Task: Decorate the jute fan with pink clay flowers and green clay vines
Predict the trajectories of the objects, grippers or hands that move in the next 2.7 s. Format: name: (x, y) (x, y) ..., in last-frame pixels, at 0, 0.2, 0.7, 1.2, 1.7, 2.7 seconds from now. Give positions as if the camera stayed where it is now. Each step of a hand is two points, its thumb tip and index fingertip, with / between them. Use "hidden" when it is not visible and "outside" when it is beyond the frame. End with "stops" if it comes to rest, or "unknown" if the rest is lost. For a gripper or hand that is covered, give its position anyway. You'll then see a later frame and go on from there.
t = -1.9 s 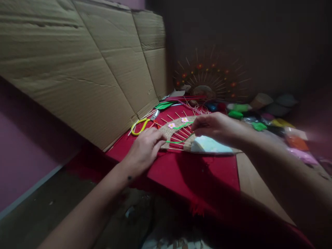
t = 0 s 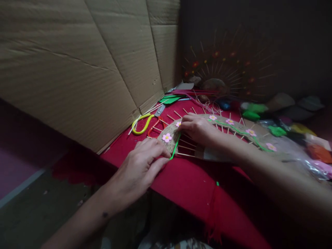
left hand: (168, 157)/(172, 161) (167, 157)/(172, 161) (166, 155)/(170, 159) (165, 153)/(169, 155) (165, 152)/(169, 154) (163, 151)/(168, 153)

